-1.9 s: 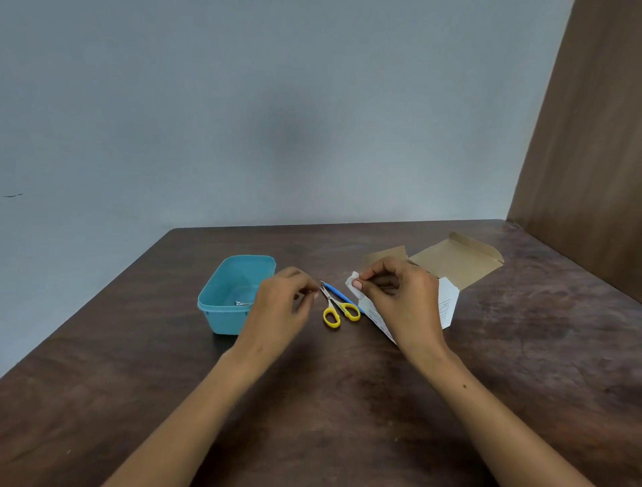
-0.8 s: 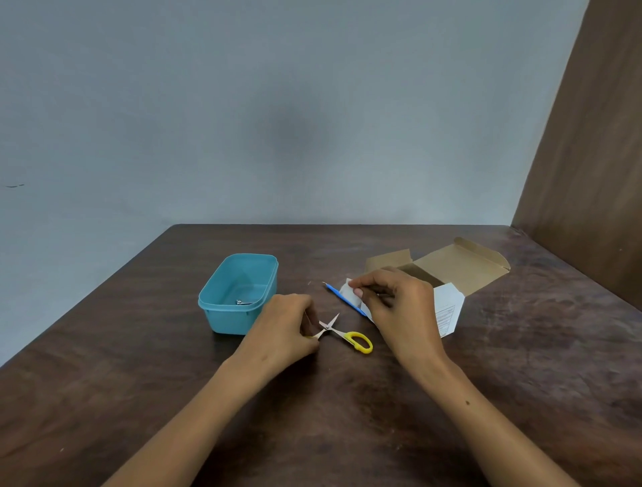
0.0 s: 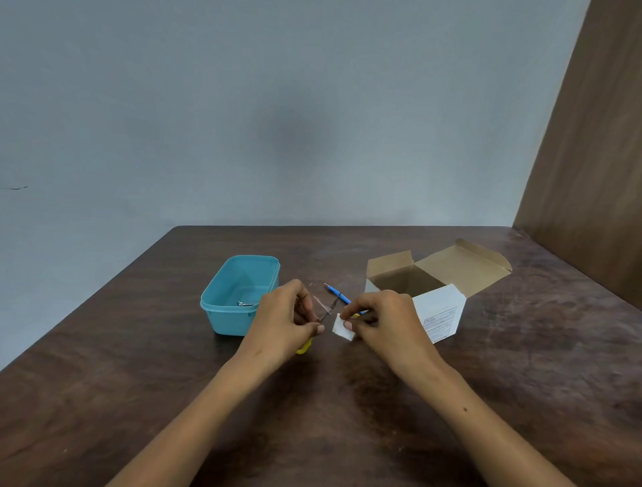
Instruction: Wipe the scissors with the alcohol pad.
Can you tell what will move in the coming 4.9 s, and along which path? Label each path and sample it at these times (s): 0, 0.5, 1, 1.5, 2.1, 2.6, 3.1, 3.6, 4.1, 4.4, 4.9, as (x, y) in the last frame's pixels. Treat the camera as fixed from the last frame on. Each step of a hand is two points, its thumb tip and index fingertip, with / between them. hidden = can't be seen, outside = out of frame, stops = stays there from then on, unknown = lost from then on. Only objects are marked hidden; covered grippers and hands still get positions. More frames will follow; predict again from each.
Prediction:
yellow-handled scissors: (327, 317) (342, 295) (333, 288) (341, 310) (350, 311) (346, 307) (331, 293) (331, 297) stops
white alcohol pad: (342, 327) (345, 306) (336, 311) (341, 299) (349, 304) (353, 286) (339, 310) (356, 289) (346, 299) (348, 297) (356, 285)
left hand: (321, 328)/(308, 311) (332, 307)/(326, 297) (318, 283)/(319, 287) (329, 290)/(331, 296) (334, 296)/(332, 299) (329, 293)/(326, 297) (321, 287)/(326, 292) (322, 290)/(324, 296) stops
right hand: (347, 319)/(339, 314) (352, 303)/(347, 297) (343, 306)/(337, 298) (342, 295)/(340, 289) (352, 295)/(347, 293) (364, 286)/(358, 284) (342, 302)/(338, 298) (363, 287)/(356, 284) (352, 294)/(345, 291) (354, 292)/(349, 288) (365, 281)/(359, 277)

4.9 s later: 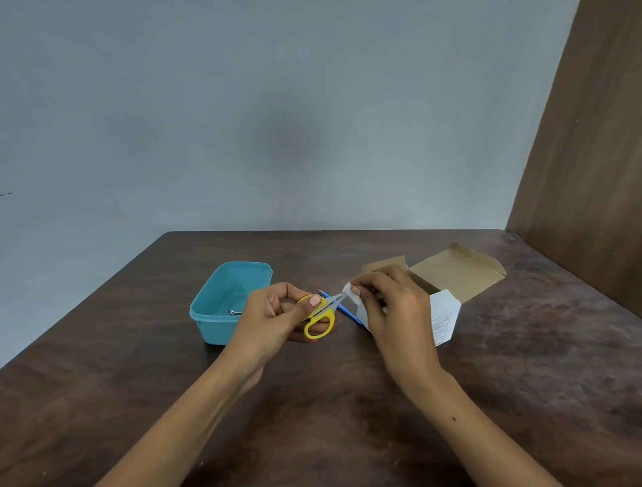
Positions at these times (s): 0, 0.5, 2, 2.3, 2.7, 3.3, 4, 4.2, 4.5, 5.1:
yellow-handled scissors: (326, 307) (329, 307) (332, 308) (334, 304) (327, 301) (322, 299) (329, 295) (329, 294) (327, 286) (325, 282)
white alcohol pad: (350, 292) (356, 290) (354, 292) (372, 283) (337, 307) (328, 310) (320, 321) (333, 309) (342, 299) (334, 297)
left hand: (320, 298)/(319, 304) (323, 299)/(321, 305) (319, 300)/(318, 306) (319, 298)/(320, 304) (314, 294)/(317, 299) (315, 302)/(317, 301) (315, 298)/(322, 296) (315, 296)/(323, 294) (311, 291)/(319, 287) (308, 287)/(316, 284)
right hand: (359, 287)/(353, 284) (365, 286)/(359, 284) (364, 290)/(358, 288) (380, 277)/(375, 275) (336, 299)/(333, 297) (332, 302)/(330, 299) (324, 313)/(320, 306) (333, 302)/(333, 300) (342, 294)/(341, 290) (335, 293)/(334, 288)

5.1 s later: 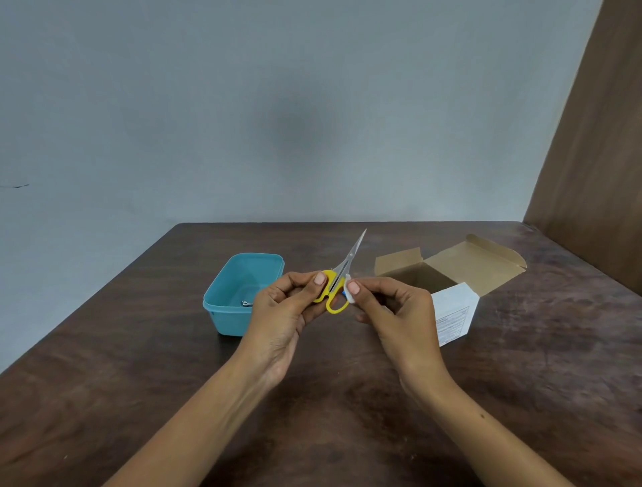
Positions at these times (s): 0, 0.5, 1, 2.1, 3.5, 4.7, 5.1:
yellow-handled scissors: (339, 274) (346, 278) (337, 273) (339, 275) (350, 285) (337, 276) (339, 278)
white alcohol pad: (348, 289) (355, 290) (349, 295) (346, 303) (350, 287) (340, 304) (349, 294)
left hand: (322, 278)/(329, 275) (336, 293)/(333, 295) (327, 289)/(328, 286) (344, 291)/(339, 271) (339, 281)/(364, 293) (326, 277)/(351, 285) (327, 278)/(351, 286)
right hand: (350, 285)/(348, 280) (354, 284)/(353, 286) (347, 291)/(347, 290) (336, 309)/(345, 306) (354, 287)/(349, 280) (343, 305)/(339, 298) (355, 297)/(350, 293)

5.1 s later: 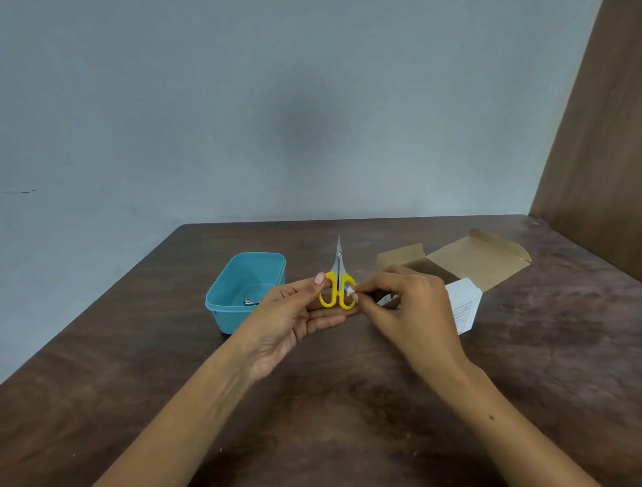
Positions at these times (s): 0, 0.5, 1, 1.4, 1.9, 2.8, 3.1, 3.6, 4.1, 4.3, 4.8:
yellow-handled scissors: (339, 275) (345, 285) (347, 285) (337, 281) (349, 302) (349, 309) (353, 306) (338, 317) (336, 323) (334, 322) (334, 328)
white alcohol pad: (349, 291) (341, 292) (340, 288) (326, 320) (345, 295) (353, 290) (360, 278) (350, 288) (354, 279) (354, 276) (352, 280)
left hand: (326, 275)/(351, 283) (335, 284)/(357, 294) (338, 288)/(358, 298) (327, 282)/(349, 296) (339, 300)/(356, 299) (338, 300)/(353, 300) (339, 301)/(354, 302) (347, 311)/(343, 310) (347, 318)/(344, 306) (347, 315)/(344, 308) (351, 320)/(343, 315)
right hand: (356, 294)/(351, 291) (346, 292)/(341, 285) (346, 291)/(340, 286) (334, 316)/(326, 313) (351, 294)/(346, 290) (357, 289)/(354, 287) (366, 282)/(363, 280) (354, 288)/(352, 287) (361, 281)/(358, 279) stops

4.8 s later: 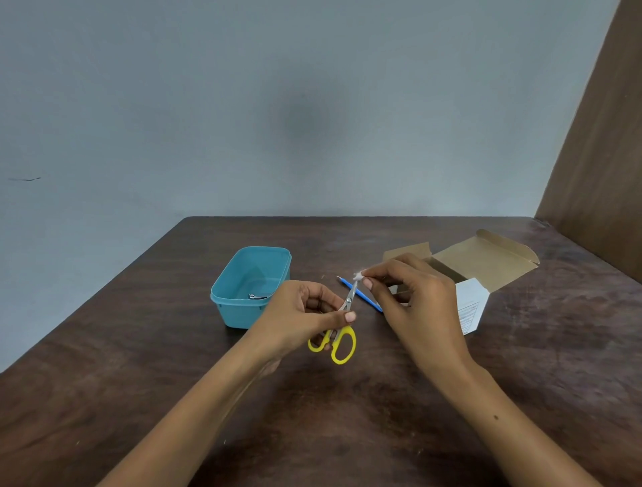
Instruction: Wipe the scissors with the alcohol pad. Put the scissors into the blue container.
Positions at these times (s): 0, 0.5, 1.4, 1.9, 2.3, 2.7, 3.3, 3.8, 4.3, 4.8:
yellow-handled scissors: (340, 324) (342, 317) (346, 324) (349, 330) (343, 310) (333, 293) (334, 297) (322, 283) (264, 265) (261, 284)
white alcohol pad: (359, 277) (352, 287) (341, 300) (348, 293) (370, 274) (342, 291) (342, 294) (357, 285) (349, 291) (350, 293)
left hand: (358, 317)/(349, 312) (359, 315)/(342, 313) (361, 324)/(342, 321) (366, 330)/(349, 326) (356, 308)/(346, 307) (334, 282)/(341, 283) (332, 285)/(341, 281) (318, 271)/(325, 266) (268, 253)/(270, 244) (271, 274)/(264, 259)
right hand: (367, 280)/(362, 276) (361, 288)/(357, 285) (348, 299)/(342, 298) (356, 294)/(351, 293) (373, 270)/(372, 274) (346, 293)/(346, 291) (347, 295)/(344, 288) (360, 279)/(360, 277) (353, 291)/(355, 290) (356, 293)/(357, 296)

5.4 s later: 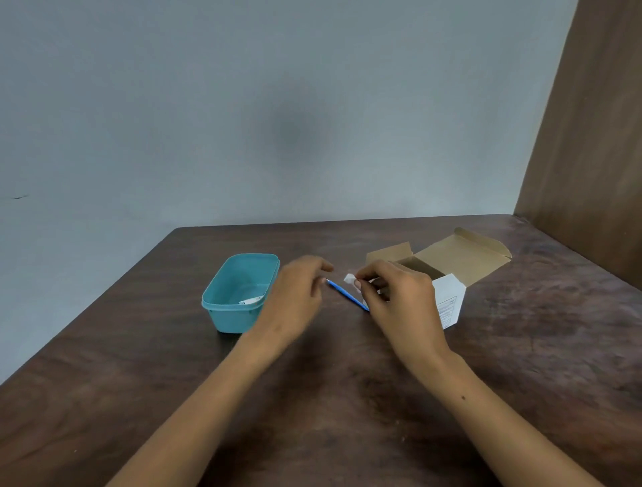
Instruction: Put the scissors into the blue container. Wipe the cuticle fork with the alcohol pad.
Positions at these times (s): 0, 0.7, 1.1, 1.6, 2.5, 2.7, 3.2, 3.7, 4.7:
white alcohol pad: (351, 279) (348, 286) (345, 290) (357, 278) (342, 282) (342, 281) (350, 288) (350, 292) (338, 305)
blue cuticle fork: (347, 294) (332, 297) (329, 310) (325, 285) (318, 268) (316, 265) (321, 269) (332, 269) (328, 268)
left hand: (319, 275)/(331, 264) (352, 325)/(346, 323) (327, 314)/(328, 288) (326, 298)/(336, 294) (342, 287)/(341, 275) (340, 287)/(337, 275) (342, 294)/(338, 278) (347, 302)/(342, 276) (343, 282)/(347, 283)
right hand: (356, 280)/(358, 282) (352, 284)/(355, 288) (350, 288)/(351, 291) (349, 289)/(353, 276) (349, 280)/(345, 279) (346, 278)/(342, 278) (354, 284)/(356, 279) (347, 288)/(350, 283) (339, 297)/(356, 285)

